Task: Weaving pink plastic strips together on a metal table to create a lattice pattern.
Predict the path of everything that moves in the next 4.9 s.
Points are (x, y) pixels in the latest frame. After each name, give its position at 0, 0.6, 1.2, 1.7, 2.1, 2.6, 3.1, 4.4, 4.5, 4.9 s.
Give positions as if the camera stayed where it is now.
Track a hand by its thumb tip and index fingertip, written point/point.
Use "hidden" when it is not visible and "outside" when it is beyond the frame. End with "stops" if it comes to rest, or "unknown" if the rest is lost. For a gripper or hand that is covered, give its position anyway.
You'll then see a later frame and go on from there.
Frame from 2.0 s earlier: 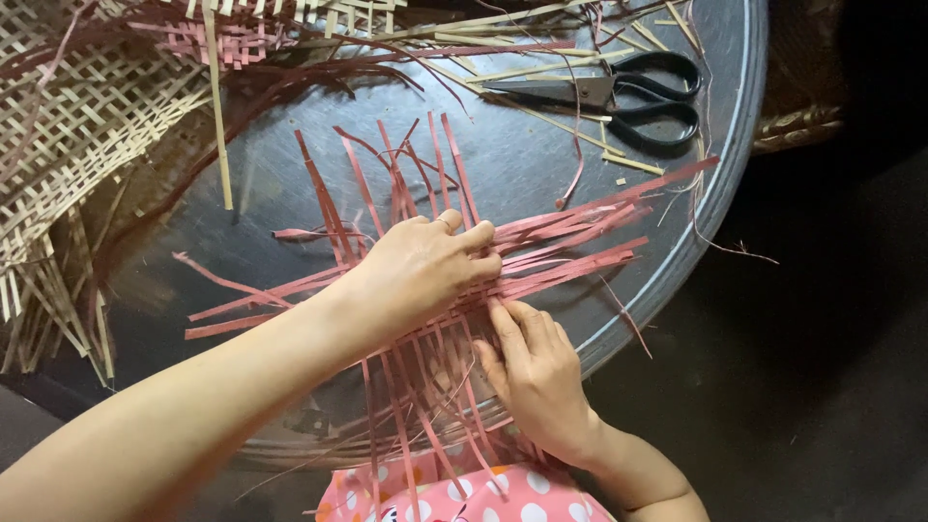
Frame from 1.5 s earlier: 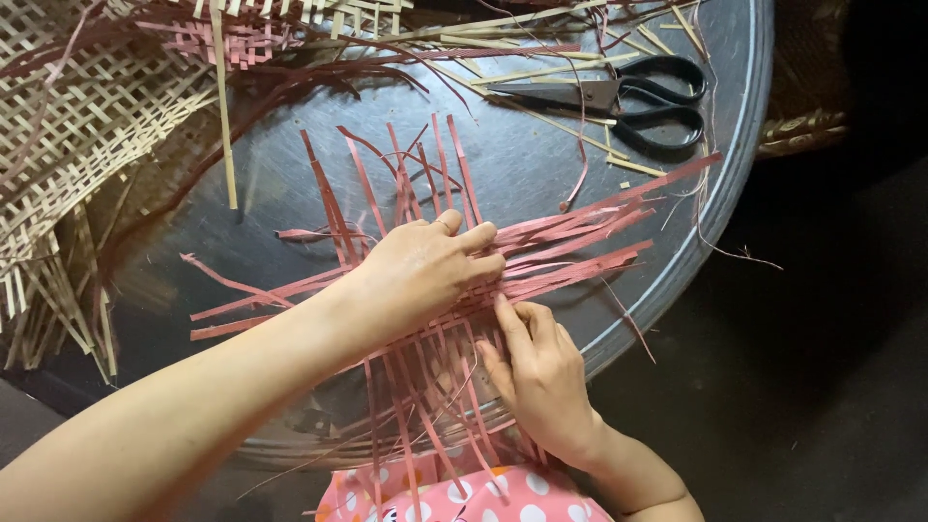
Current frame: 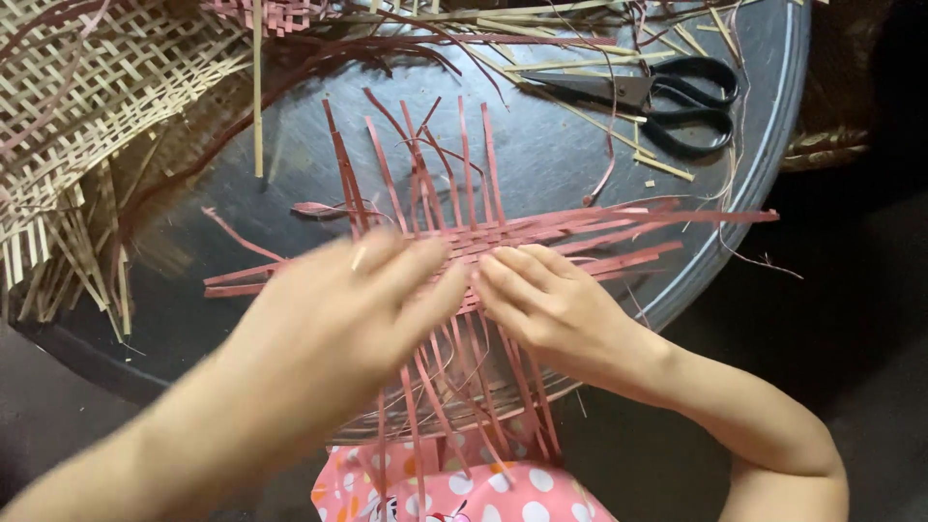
pink woven strip lattice: (452, 273) (410, 283) (418, 281) (419, 280) (421, 281) (423, 277) (427, 268) (433, 268) (433, 267) (437, 261)
left hand: (415, 314)/(457, 272) (334, 368)/(355, 343) (349, 364)/(369, 343) (349, 364)/(375, 345) (384, 361)/(387, 352) (348, 414)/(360, 374) (343, 262)/(344, 260) (366, 279)/(365, 257) (354, 274)/(362, 258) (403, 237)/(399, 217)
right hand: (493, 301)/(473, 280) (372, 317)/(342, 303) (374, 314)/(348, 296) (372, 309)/(351, 293) (370, 315)/(350, 296) (370, 312)/(352, 293) (369, 373)/(367, 351) (377, 380)/(369, 359) (378, 382)/(367, 356) (380, 321)/(381, 299)

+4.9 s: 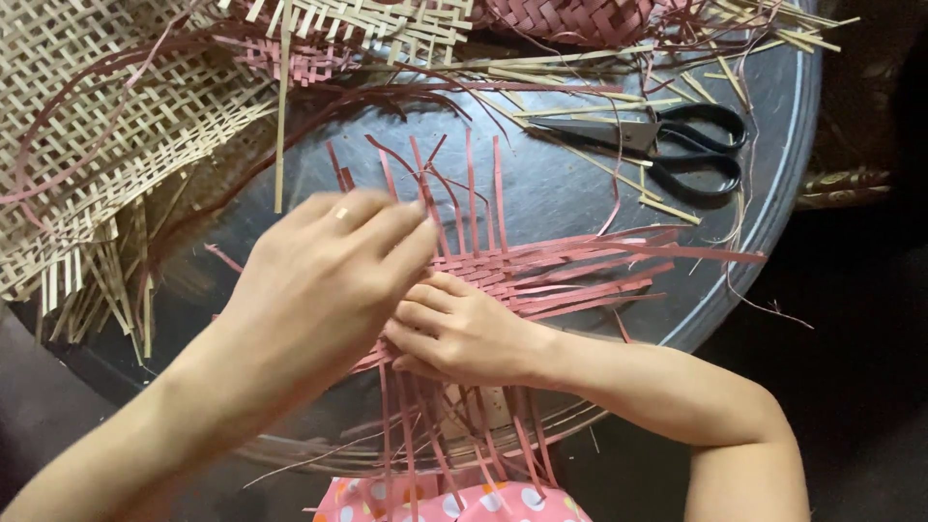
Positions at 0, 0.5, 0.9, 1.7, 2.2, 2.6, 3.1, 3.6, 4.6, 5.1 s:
pink woven strip lattice: (447, 297) (472, 295) (474, 296) (439, 297) stops
long pink plastic strip: hidden hidden hidden (13, 286) (266, 347) (280, 349) (286, 358) stops
left hand: (413, 278)/(410, 260) (611, 102)/(601, 112) (655, 70)/(652, 70) (120, 436)/(137, 374) (395, 348)/(402, 317) (396, 337)/(397, 294) (395, 335)/(397, 303) stops
right hand: (390, 354)/(391, 332) (398, 340)/(403, 322) (402, 341)/(407, 326) (408, 325)/(393, 303) (407, 238)/(402, 229) (395, 244)/(396, 235) (380, 226)/(374, 222) (359, 216)/(360, 167) (377, 228)/(342, 170) (380, 220)/(342, 186)

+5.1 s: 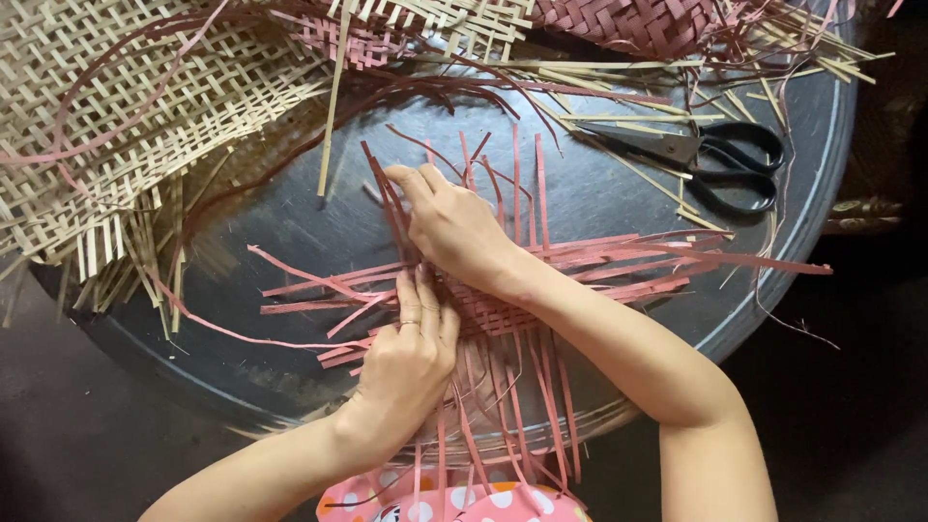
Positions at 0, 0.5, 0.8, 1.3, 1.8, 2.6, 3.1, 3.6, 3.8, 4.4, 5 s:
long pink plastic strip: (322, 345) (322, 344) (322, 347) (322, 345) (321, 343) (277, 447) (324, 442) (329, 446) (330, 447) (333, 445) (336, 442)
left hand: (436, 330)/(435, 302) (437, 328)/(436, 299) (433, 330)/(437, 294) (435, 328)/(435, 293) (433, 333)/(445, 293) (403, 417)/(403, 400) (428, 379)/(421, 355) (440, 387)/(430, 355) (444, 387)/(430, 357) (447, 384)/(430, 356) (451, 390)/(442, 363)
right hand: (425, 212)/(391, 175) (418, 193)/(403, 136) (414, 189)/(415, 182) (420, 193)/(404, 162) (417, 274)/(413, 272) (427, 301)/(410, 301) (424, 308)/(410, 311) (424, 312)/(415, 310) (420, 315)/(412, 311) (431, 312)/(411, 306) (442, 306)/(417, 302)

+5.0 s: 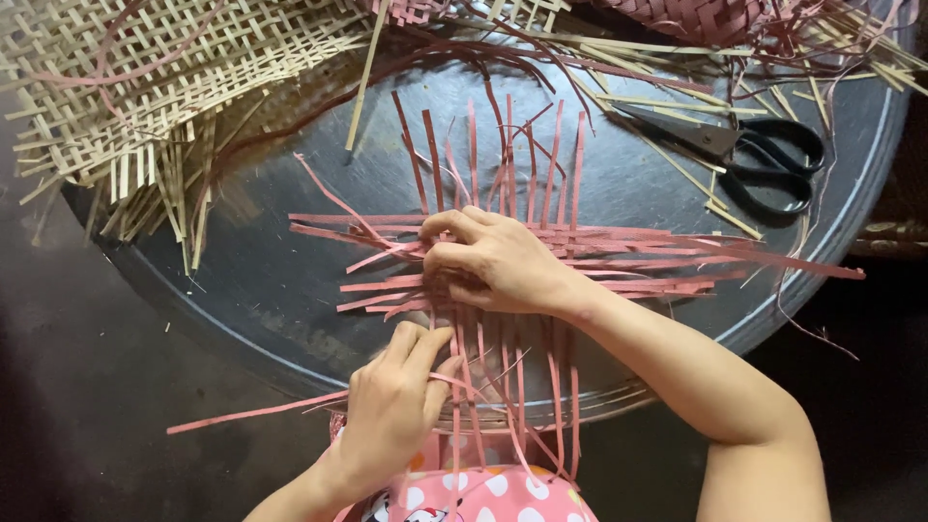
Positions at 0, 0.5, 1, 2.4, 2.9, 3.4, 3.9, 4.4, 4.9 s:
long pink plastic strip: (336, 396) (332, 395) (336, 393) (292, 132) (286, 54) (352, 84) (398, 158) (428, 199) (416, 198)
left hand: (454, 360)/(447, 333) (443, 349)/(434, 323) (444, 346)/(436, 322) outside (275, 33)/(283, 71) (356, 84)/(349, 86) (405, 162)/(410, 162) (419, 202)/(429, 200) (388, 212)/(398, 206)
right hand: (454, 276)/(430, 268) (444, 305)/(430, 277) (439, 290)/(437, 278) (442, 295)/(443, 284) (443, 296)/(445, 283) (445, 299)/(446, 283) (449, 294)/(442, 282) (464, 242)/(460, 232) (498, 201)/(484, 209)

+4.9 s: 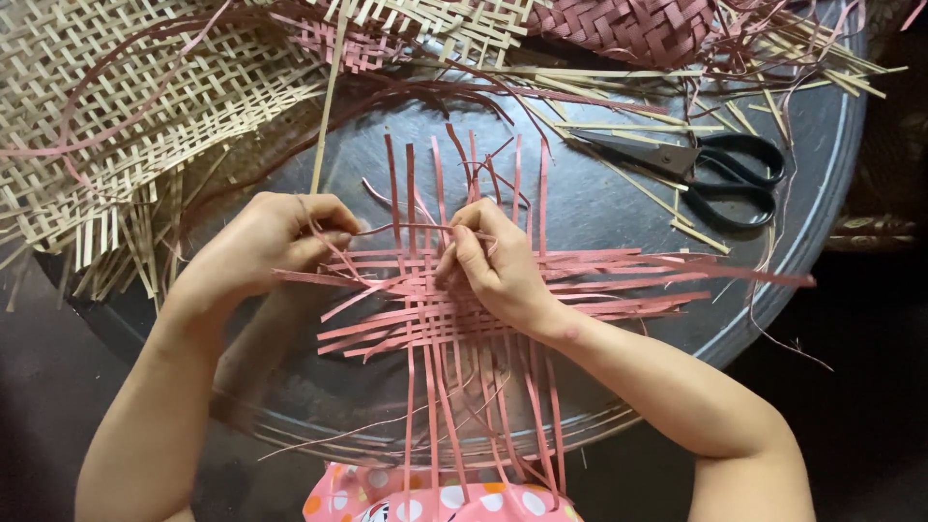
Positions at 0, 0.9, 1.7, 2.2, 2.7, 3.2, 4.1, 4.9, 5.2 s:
pink woven strip lattice: (470, 299) (470, 297) (468, 296) (471, 300) (468, 299) (480, 298) stops
long pink plastic strip: (377, 229) (407, 222) (409, 222) (412, 214) (408, 216) (416, 216) (414, 212) (426, 215) (424, 216)
left hand: (352, 244)/(362, 237) (407, 239)/(419, 226) (420, 238)/(421, 238) (415, 223)/(408, 239) (409, 226)/(382, 253) (412, 230)/(413, 244) (415, 229)/(427, 234) (422, 230)/(430, 232) (423, 231)/(434, 236)
right hand: (455, 229)/(444, 237) (450, 241)/(428, 233) (441, 240)/(429, 227) (434, 241)/(437, 234) (433, 284)/(427, 276) (476, 229)/(448, 206) (474, 252)/(462, 239) (486, 180)/(476, 170) (467, 207)/(460, 185)

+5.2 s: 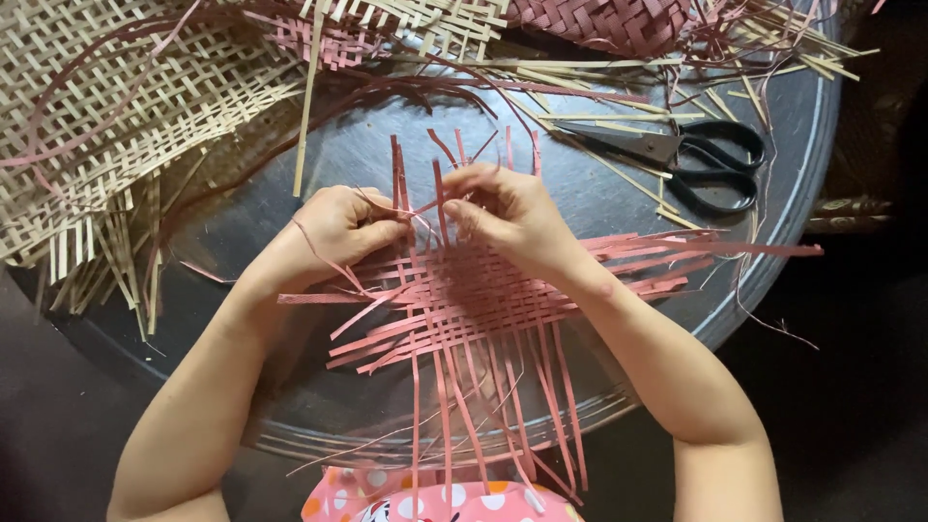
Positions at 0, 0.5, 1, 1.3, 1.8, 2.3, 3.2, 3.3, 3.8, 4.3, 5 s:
long pink plastic strip: (409, 215) (412, 227) (411, 250) (395, 243) (390, 233) (383, 214) (391, 206) (388, 204) (387, 205) (380, 228) (375, 240)
left hand: (409, 230)/(420, 234) (406, 231)/(407, 243) (403, 251)/(406, 257) (368, 254)/(379, 251) (453, 396)/(479, 345) (434, 360)/(439, 300) (413, 276)/(432, 236) (416, 275)/(434, 235) (416, 275)/(435, 242) (420, 271)/(436, 242) (426, 266)/(444, 248)
right hand: (451, 204)/(443, 182) (479, 201)/(466, 209) (487, 219)/(477, 232) (496, 213)/(486, 222) (501, 199)/(501, 211) (478, 210)/(474, 213) (485, 199)/(467, 205) (484, 200)/(467, 206) (480, 204)/(467, 213) (484, 201)/(466, 209) (485, 223)/(482, 231)

